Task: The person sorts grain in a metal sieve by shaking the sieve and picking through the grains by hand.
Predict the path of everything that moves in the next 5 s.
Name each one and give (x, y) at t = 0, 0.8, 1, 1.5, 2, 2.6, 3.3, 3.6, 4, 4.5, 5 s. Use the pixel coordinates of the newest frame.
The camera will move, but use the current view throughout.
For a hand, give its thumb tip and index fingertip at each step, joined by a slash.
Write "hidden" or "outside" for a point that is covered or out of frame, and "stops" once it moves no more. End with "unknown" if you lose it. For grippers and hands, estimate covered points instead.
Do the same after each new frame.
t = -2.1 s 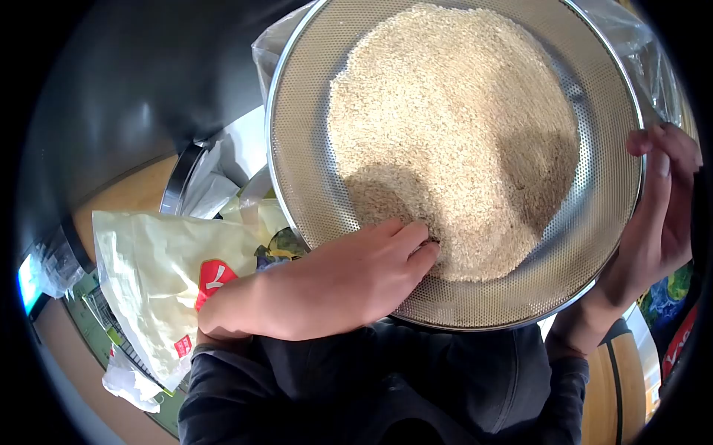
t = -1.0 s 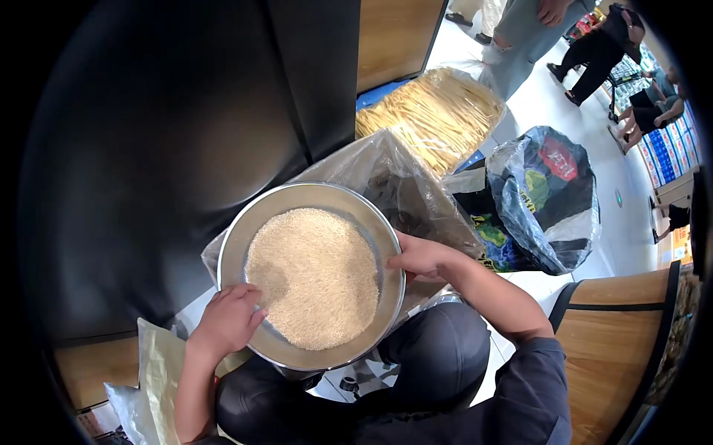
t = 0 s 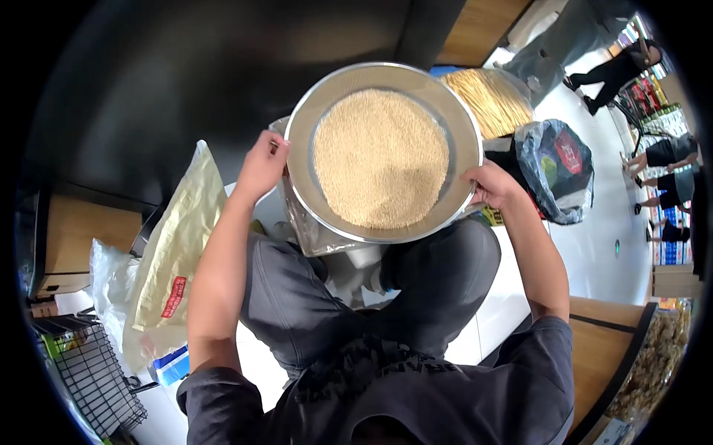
round metal sieve with grain: (383, 155) (367, 163) (364, 166) (365, 177) (367, 179) (367, 180) (368, 178) (372, 172) stops
left hand: (287, 143)/(283, 146) (284, 161)/(279, 149) (288, 167)/(284, 154) (375, 181)/(378, 176) (391, 178)/(392, 173) (392, 178)/(393, 173) (393, 176)/(393, 176) (387, 174)/(385, 170) (385, 173)/(382, 170) (396, 164)/(389, 164) (414, 161)/(413, 163)
right hand: (461, 176)/(454, 161) (441, 180)/(436, 171) (435, 180)/(432, 171) (431, 179)/(426, 173) (430, 179)/(424, 172) (430, 179)/(426, 177) (429, 177)/(425, 173) (432, 166)/(433, 157) (436, 159)/(439, 135) (405, 163)/(399, 156) (421, 160)/(418, 152)

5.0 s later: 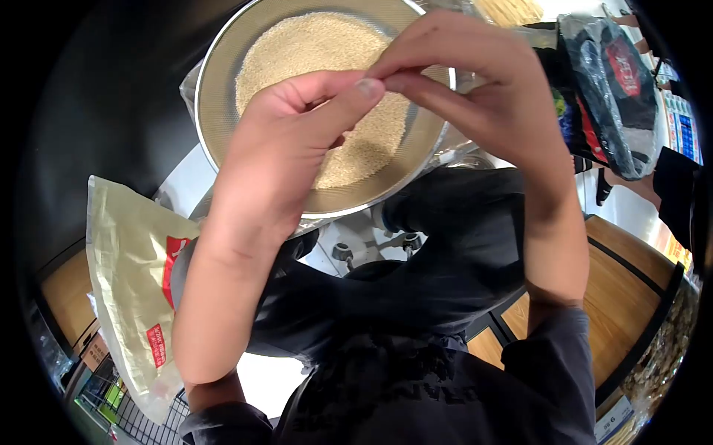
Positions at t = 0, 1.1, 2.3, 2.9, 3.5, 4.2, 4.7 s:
round metal sieve with grain: (324, 98) (327, 109) (318, 115) (318, 115) (317, 114) (319, 118) (319, 120)
left hand: (375, 88)/(378, 89) (360, 191)/(365, 161) (357, 194)/(356, 172) (358, 191)/(358, 167) (366, 205)/(361, 177) (358, 195)/(360, 173) (358, 194)/(359, 172)
right hand: (393, 84)/(380, 68) (390, 113)/(384, 110) (383, 122)/(377, 118) (377, 121)/(377, 115) (371, 119)/(371, 120) (384, 117)/(378, 115) (379, 121)/(375, 118)

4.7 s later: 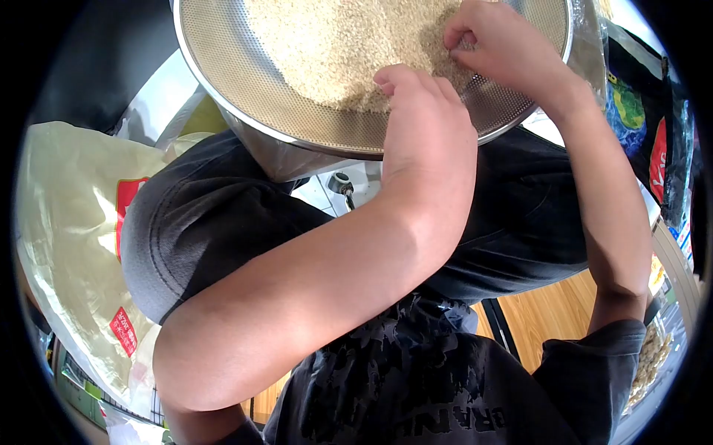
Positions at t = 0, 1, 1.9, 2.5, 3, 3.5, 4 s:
round metal sieve with grain: (372, 19) outside (374, 2) outside outside stops
left hand: (415, 133)/(420, 103) (426, 137)/(423, 100) (423, 144)/(432, 100) (435, 132)/(437, 101) (421, 138)/(431, 95) (422, 138)/(430, 93) (416, 138)/(408, 114)
right hand: (467, 46)/(458, 40) outside outside (371, 6)/(353, 1) outside outside outside

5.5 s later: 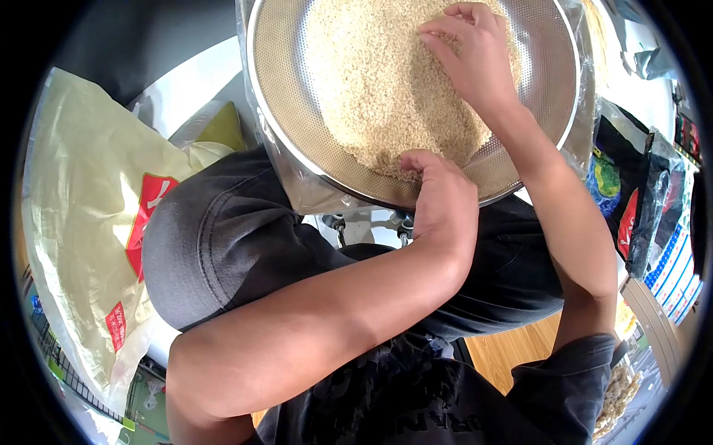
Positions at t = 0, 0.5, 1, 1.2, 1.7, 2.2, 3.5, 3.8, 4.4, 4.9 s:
right hand: (434, 43)/(433, 35) (430, 40)/(427, 32) (432, 40)/(427, 33) (433, 37)/(429, 29) (469, 28)/(461, 17) (466, 25)/(464, 20) (433, 42)/(428, 36) (433, 43)/(428, 37) (445, 32)/(442, 26) (590, 52)/(597, 49)

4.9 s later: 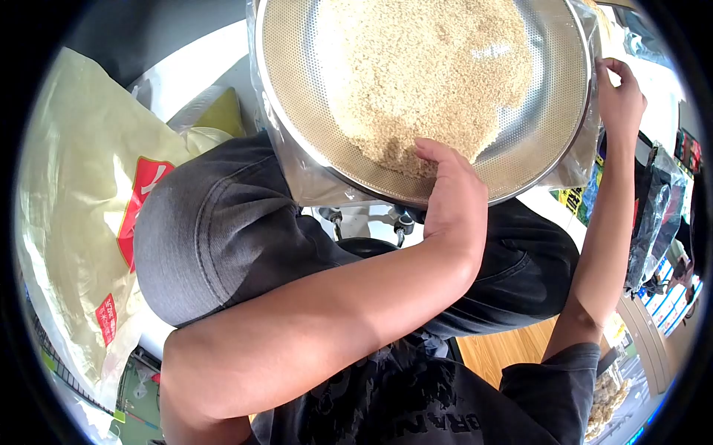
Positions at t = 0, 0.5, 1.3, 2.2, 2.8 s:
round metal sieve with grain: (423, 71) (421, 70) (425, 69) (427, 60) (442, 65)
left hand: (436, 196)/(437, 166) (431, 197)/(435, 167) (455, 178)/(447, 157) (438, 190)/(441, 161) (436, 192)/(442, 168)
right hand: (601, 62)/(608, 60) (418, 51)/(410, 35) (359, 72)/(361, 64) (531, 31)/(514, 32) (605, 100)/(603, 99)

